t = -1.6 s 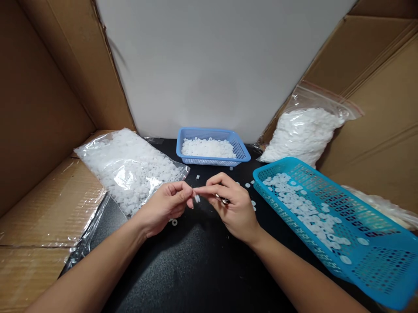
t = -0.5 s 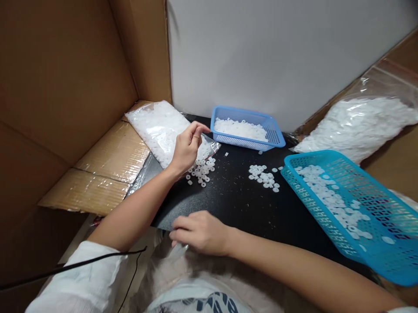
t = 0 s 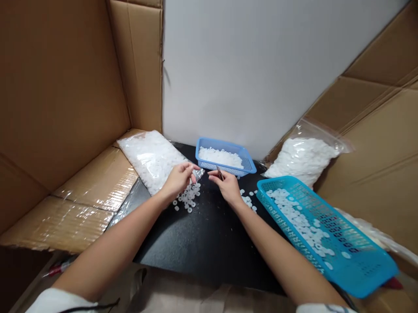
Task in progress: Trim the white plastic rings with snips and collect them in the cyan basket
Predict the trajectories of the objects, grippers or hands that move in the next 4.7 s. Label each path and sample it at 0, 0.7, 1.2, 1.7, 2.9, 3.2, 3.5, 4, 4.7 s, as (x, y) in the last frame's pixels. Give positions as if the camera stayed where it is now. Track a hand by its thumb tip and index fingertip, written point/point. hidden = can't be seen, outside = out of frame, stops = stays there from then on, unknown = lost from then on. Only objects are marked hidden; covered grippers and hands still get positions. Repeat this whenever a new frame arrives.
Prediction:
metal thread snips: (220, 174) (238, 189) (239, 190) (238, 191) (237, 191) (238, 189) (235, 190) (234, 175) (227, 184)
left hand: (199, 164)/(200, 171) (225, 184)/(218, 193) (224, 182)/(224, 189) (226, 181)/(217, 193) (222, 178)/(214, 191) (221, 176)/(216, 188) (223, 180)/(220, 190) (224, 180)/(217, 185) (224, 182)/(220, 184)
right hand: (206, 172)/(209, 175) (222, 186)/(219, 182) (220, 187)/(219, 185) (220, 186)/(219, 183) (218, 187)/(218, 184) (219, 186)/(217, 183) (218, 187)/(215, 184) (230, 179)/(222, 163) (230, 192)/(230, 171)

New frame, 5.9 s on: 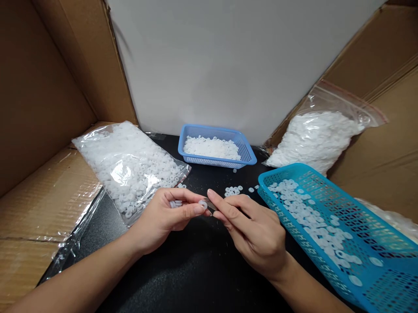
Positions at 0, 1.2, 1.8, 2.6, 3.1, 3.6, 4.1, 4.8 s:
metal thread snips: (212, 205) (211, 207) (212, 210) (241, 203) (211, 206) (211, 208) (213, 211) (215, 204)
left hand: (208, 205)/(207, 208) (207, 204)/(206, 209) (209, 210)/(206, 217) (212, 215)/(210, 208) (207, 205)/(207, 203) (209, 208)/(208, 211) (210, 210)/(210, 216) (206, 206)/(206, 202)
right hand: (219, 210)/(208, 187) (219, 210)/(207, 195) (220, 214)/(207, 198) (223, 196)/(221, 201) (221, 210)/(205, 195) (220, 211)/(204, 196) (221, 210)/(204, 199) (225, 208)/(212, 191)

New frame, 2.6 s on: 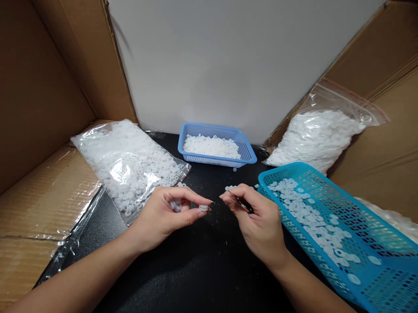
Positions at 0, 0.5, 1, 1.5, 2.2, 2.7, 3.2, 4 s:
metal thread snips: (240, 202) (211, 205) (211, 206) (212, 210) (214, 203) (211, 204) (211, 207) (212, 212)
left hand: (211, 214)/(210, 206) (206, 204)/(207, 202) (208, 207)/(207, 210) (209, 209)/(209, 214) (206, 205)/(206, 201) (208, 207)/(207, 202) (208, 209)/(205, 207) (209, 213)/(207, 210)
right hand: (223, 194)/(221, 200) (221, 208)/(205, 194) (219, 210)/(203, 195) (220, 209)/(204, 198) (224, 207)/(212, 190) (220, 207)/(206, 192) (218, 209)/(205, 196) (222, 210)/(203, 197)

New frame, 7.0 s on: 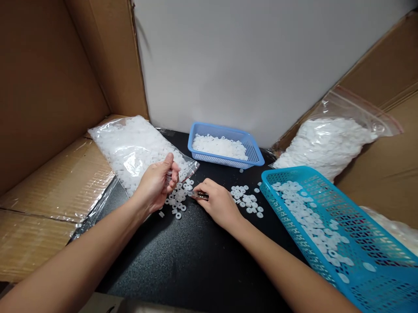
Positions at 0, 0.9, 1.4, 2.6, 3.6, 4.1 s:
metal thread snips: (200, 196) (237, 187) (238, 188) (227, 191) (226, 187) (219, 190)
white plastic ring: hidden (216, 188) (213, 195) (215, 202) (210, 188) (208, 187)
handful of white plastic rings: (168, 177) (180, 187) (187, 194) (191, 203) (186, 191) (185, 189)
left hand: (174, 155)/(176, 171) (216, 200)/(220, 183) (211, 195)/(218, 195) (217, 203)/(217, 205) (216, 188)/(215, 186) (216, 189)/(210, 190)
right hand: (194, 198)/(193, 196) (217, 187)/(211, 190) (223, 188)/(213, 195) (218, 198)/(214, 205) (229, 193)/(222, 168) (225, 196)/(218, 173)

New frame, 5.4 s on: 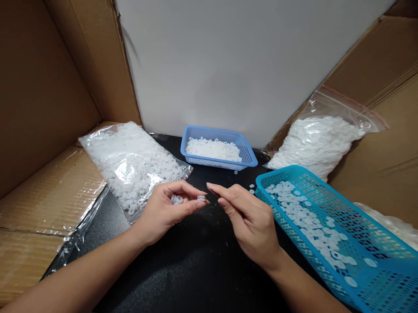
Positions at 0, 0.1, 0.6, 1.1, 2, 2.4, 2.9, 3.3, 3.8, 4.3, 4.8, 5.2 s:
metal thread snips: (216, 193) (218, 193) (231, 204) (191, 191) (225, 199) (222, 186) (210, 195) (208, 196) (209, 199) (208, 200) (210, 205) (240, 187)
white plastic ring: (201, 199) (201, 199) (186, 180) hidden hidden hidden hidden hidden hidden hidden hidden hidden
white plastic ring: hidden hidden hidden hidden (204, 198) (198, 192) (199, 194) (199, 195) (200, 198) stops
handful of white plastic rings: (177, 199) (175, 199) (167, 185) (156, 183) (178, 200) (176, 196) (175, 197) (174, 197) (176, 199) (176, 200) stops
left hand: (206, 201)/(204, 200) (205, 202)/(205, 197) (193, 179)/(191, 175) (163, 169)/(170, 170) (207, 202)/(211, 193) (204, 190)/(203, 190) (205, 195)/(204, 191) (205, 195)/(204, 193) (206, 199)/(206, 196) (207, 200)/(207, 200) (208, 203)/(209, 206) (206, 203)/(210, 197)
right hand: (221, 198)/(207, 184) (221, 196)/(208, 184) (212, 196)/(219, 210) (184, 195)/(183, 195) (203, 201)/(207, 201) (221, 193)/(211, 171) (216, 198)/(206, 183) (215, 200)/(203, 185) (216, 202)/(202, 185) (216, 204)/(201, 186) (219, 204)/(203, 190) (221, 187)/(219, 187)

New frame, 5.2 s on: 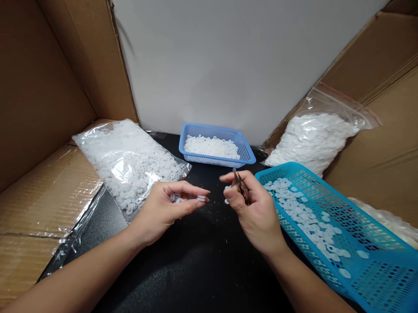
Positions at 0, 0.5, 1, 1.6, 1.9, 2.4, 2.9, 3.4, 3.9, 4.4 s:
metal thread snips: (240, 185) (236, 185) (222, 191) (234, 195) (238, 191) (199, 198) (230, 200) (228, 202) (228, 190) (226, 190)
white plastic ring: (201, 198) (219, 192) (205, 200) (199, 200) hidden hidden hidden hidden hidden hidden
handful of white plastic rings: (178, 199) hidden hidden hidden hidden (161, 189) (170, 196) (181, 205) stops
left hand: (206, 201)/(210, 195) (203, 196)/(203, 210) (208, 206)/(216, 192) (208, 198)/(207, 200) (205, 190)/(202, 198) (167, 155)/(163, 181) (207, 196)/(210, 195) (206, 202)/(207, 200) (207, 201)/(210, 200) (205, 205)/(209, 206)
right hand: (221, 186)/(218, 186) (215, 192)/(215, 196) (207, 193)/(209, 206) (211, 194)/(213, 194) (223, 183)/(220, 200) (189, 200)/(191, 202) (205, 198)/(208, 199) (204, 199)/(210, 200) (203, 205)/(211, 199) (203, 203)/(212, 195)

